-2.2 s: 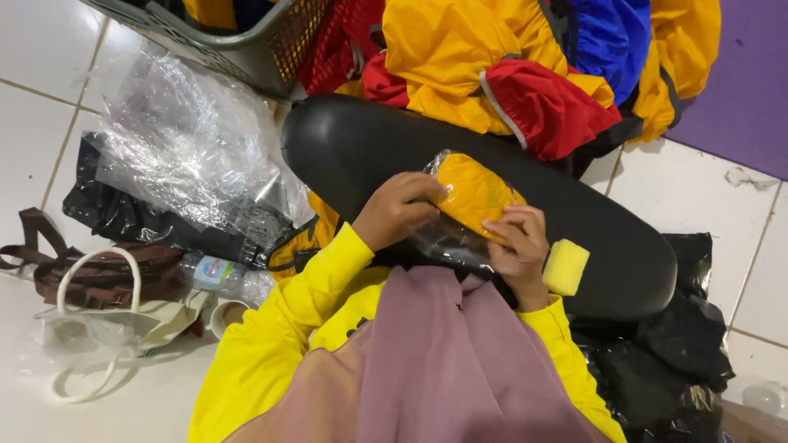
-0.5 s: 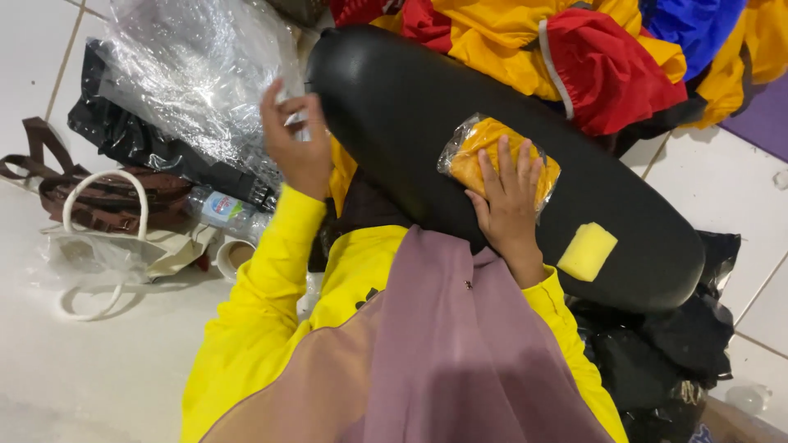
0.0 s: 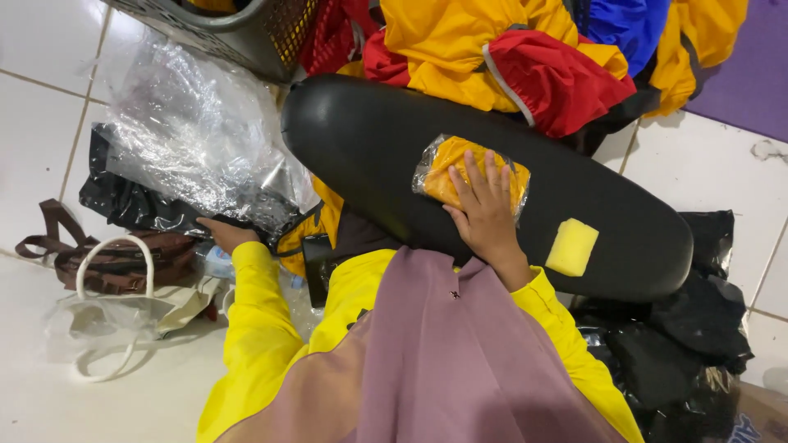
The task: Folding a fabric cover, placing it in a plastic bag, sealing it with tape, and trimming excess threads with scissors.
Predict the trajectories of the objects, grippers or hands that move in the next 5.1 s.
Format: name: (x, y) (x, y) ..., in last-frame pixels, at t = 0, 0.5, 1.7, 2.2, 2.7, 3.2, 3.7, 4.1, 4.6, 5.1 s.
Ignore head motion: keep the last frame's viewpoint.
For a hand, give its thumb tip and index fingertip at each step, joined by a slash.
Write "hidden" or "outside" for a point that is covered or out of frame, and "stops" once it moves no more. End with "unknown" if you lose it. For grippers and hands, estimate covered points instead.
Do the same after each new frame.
folded yellow cover in clear plastic bag: (473, 177) (473, 177) (479, 178) (574, 208) (511, 259) (514, 249) (522, 242) (511, 255) (501, 264) (485, 251)
black plastic mailer bag: hidden hidden (403, 114) (401, 98) (455, 130) (454, 109) (453, 104) (459, 123) (445, 130) (429, 137)
left hand: (249, 233)/(199, 222) (228, 222)/(209, 213) (399, 160)/(395, 169) (445, 166)/(440, 177) (468, 205)/(484, 195) (490, 192)/(530, 167) (492, 210)/(529, 187) (490, 223)/(530, 206) (484, 232)/(511, 218) (449, 221)/(482, 204)
right hand: (440, 206)/(448, 168) (443, 205)/(449, 167) (449, 198)/(452, 166) (615, 217)/(587, 206) (541, 252)/(524, 246) (526, 234)/(516, 228) (536, 219)/(516, 243) (534, 216)/(514, 234) (516, 214)/(496, 223) (488, 279)/(509, 214)

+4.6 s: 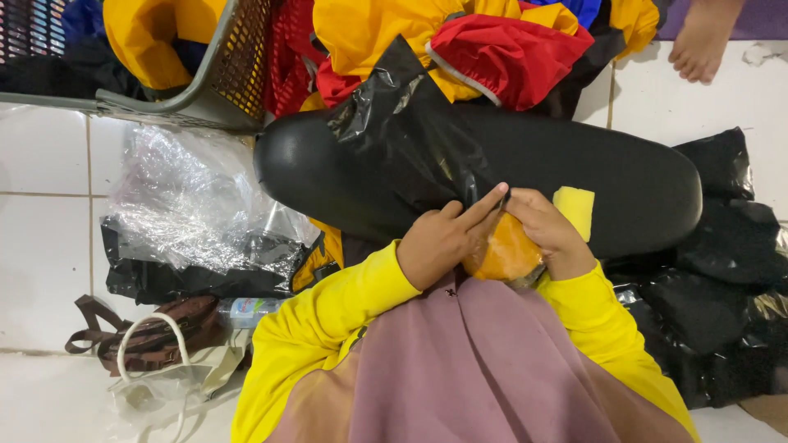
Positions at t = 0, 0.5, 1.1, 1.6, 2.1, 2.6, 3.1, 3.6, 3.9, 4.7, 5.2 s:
folded yellow cover in clear plastic bag: (505, 246) (485, 238) (500, 218) hidden hidden hidden hidden hidden hidden hidden hidden
black plastic mailer bag: (412, 133) (398, 144) (417, 158) (409, 162) (448, 175) (480, 174) (489, 188) (493, 188) (490, 194) (496, 189) (489, 189)
left hand: (477, 222)/(499, 201) (442, 219)/(467, 195) (466, 224)/(490, 204) (470, 240)/(496, 219) (444, 254)/(482, 223) (451, 229)/(454, 230) (455, 234)/(449, 237) (456, 230)/(479, 231) (453, 235)/(461, 228) (467, 248)/(484, 231) (452, 175)/(449, 203)
right hand: (506, 193)/(489, 207) (495, 265)/(499, 196) (485, 235)/(499, 197) (469, 229)/(467, 216) (468, 258)/(457, 229) (485, 252)/(476, 228) (533, 308)/(504, 270) (528, 247)/(514, 239) (526, 252)/(518, 234) (532, 246)/(517, 235) (537, 192)/(532, 212)

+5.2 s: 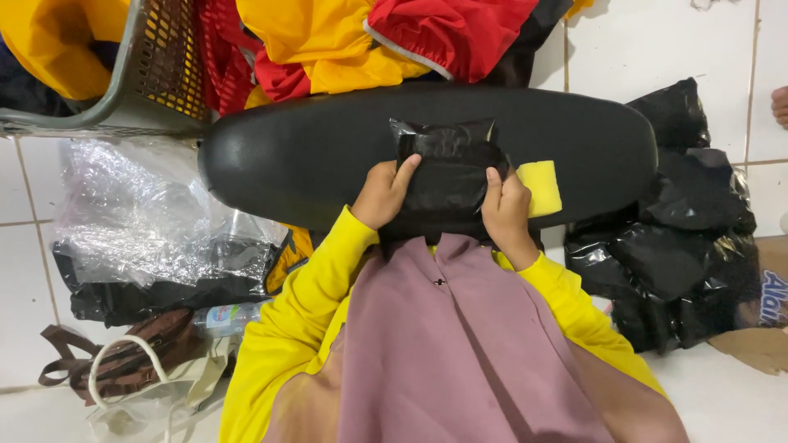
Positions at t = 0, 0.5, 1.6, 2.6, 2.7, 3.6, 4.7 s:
black plastic mailer bag: (446, 170) (448, 164) (436, 155) (433, 171) (441, 178) (430, 176) (707, 246)
left hand: (408, 159)/(409, 188) (465, 204)/(455, 150) (456, 194)/(452, 144) (431, 168)/(412, 137) (440, 165)/(432, 152) (436, 161)/(439, 141) (444, 192)/(456, 152)
right hand: (492, 168)/(491, 188) (489, 163)/(492, 169) (431, 205)/(447, 144) (482, 169)/(495, 134) (481, 165)/(513, 120) (439, 181)/(461, 132) (730, 247)/outside

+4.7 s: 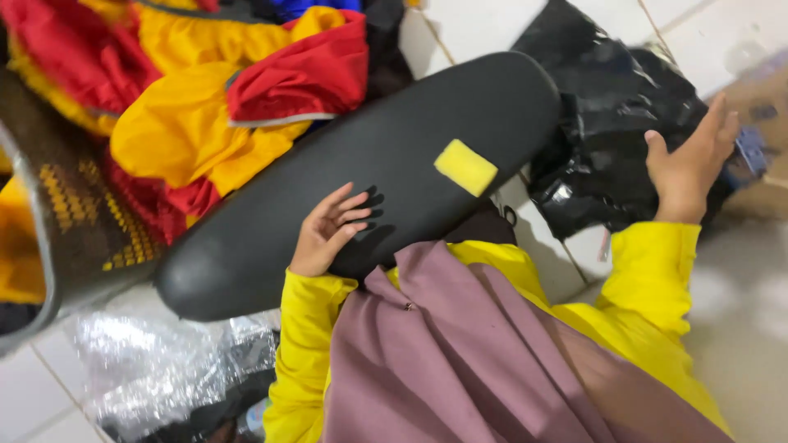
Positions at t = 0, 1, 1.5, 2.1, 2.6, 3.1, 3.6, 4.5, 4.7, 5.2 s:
red fabric cover with light grey trim: (299, 76) hidden hidden (388, 178) (373, 185) (313, 177) (300, 198) (270, 208) stops
yellow sponge: (465, 167) (465, 167) (465, 167) hidden hidden hidden hidden (410, 174) (520, 171) (472, 208)
left hand: (356, 226)/(350, 186) (319, 222)/(327, 189) (248, 202)/(253, 177) (200, 212)/(184, 200) (277, 189)/(274, 177) (33, 297)/(28, 287) (175, 252)/(196, 254) (181, 276)/(188, 234) (185, 288)/(181, 236) (149, 273)/(67, 254)

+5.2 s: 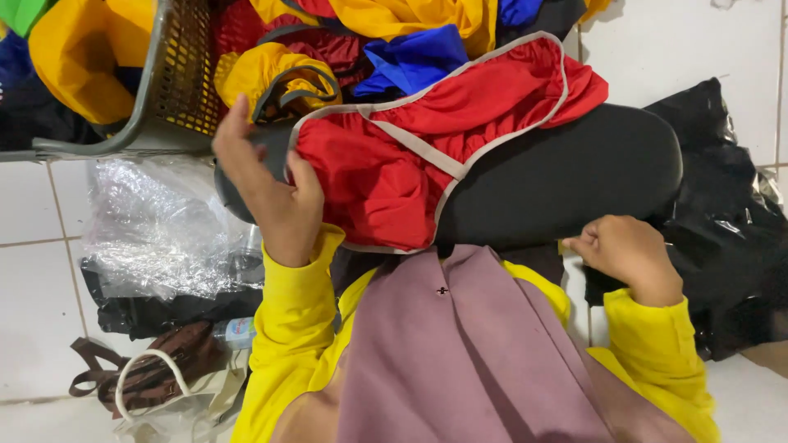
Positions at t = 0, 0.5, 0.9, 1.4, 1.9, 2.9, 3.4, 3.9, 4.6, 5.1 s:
red fabric cover with light grey trim: (437, 148) (438, 139) (435, 146) (426, 139) (482, 146) (450, 84) (452, 93) (460, 97) (421, 89) (422, 91)
black-handled scissors: hidden hidden hidden hidden hidden outside (615, 9) (603, 29) (519, 69) (491, 89)
left hand: (286, 158)/(241, 101) (361, 118)/(383, 68) (370, 136)/(371, 124) (347, 131)/(350, 128) (404, 120)/(408, 121) outside (491, 50)/outside (457, 19)/outside (434, 42)/outside (434, 41)/outside
right hand: (565, 243)/(594, 262) (566, 252)/(565, 250) (564, 246)/(568, 250) (545, 269)/(548, 273) (629, 286)/(631, 296) (587, 7)/outside (544, 58)/outside (537, 68)/(569, 9) (460, 107)/(492, 56) (465, 109)/(490, 70)

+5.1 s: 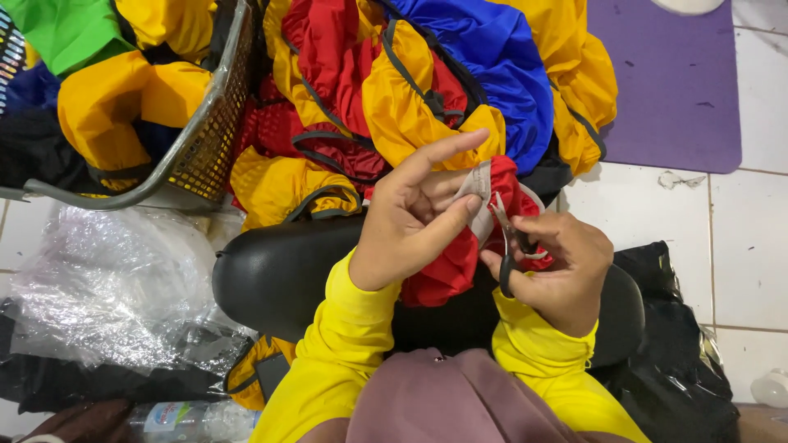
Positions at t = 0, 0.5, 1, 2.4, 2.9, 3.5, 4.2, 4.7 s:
red fabric cover with light grey trim: (458, 234) (464, 231) (465, 226) (471, 228) (475, 227) (483, 223) (488, 231) (489, 233)
black-handled scissors: (510, 237) (501, 223) (503, 221) (504, 226) (504, 225) (520, 235) (597, 234) (581, 245)
left hand: (478, 199)/(481, 139) (476, 187)/(429, 96) (485, 196)/(443, 106) (483, 201)/(457, 126) (475, 203)/(456, 128) (474, 209)/(495, 151) (495, 220)/(477, 152) (482, 216)/(474, 143)
right hand: (483, 247)/(511, 222) (507, 245)/(512, 214) (507, 243)/(514, 211) (509, 242)/(515, 213) (480, 231)/(511, 218) (486, 235)/(524, 218) (523, 231)/(580, 192) (518, 234)/(556, 207)

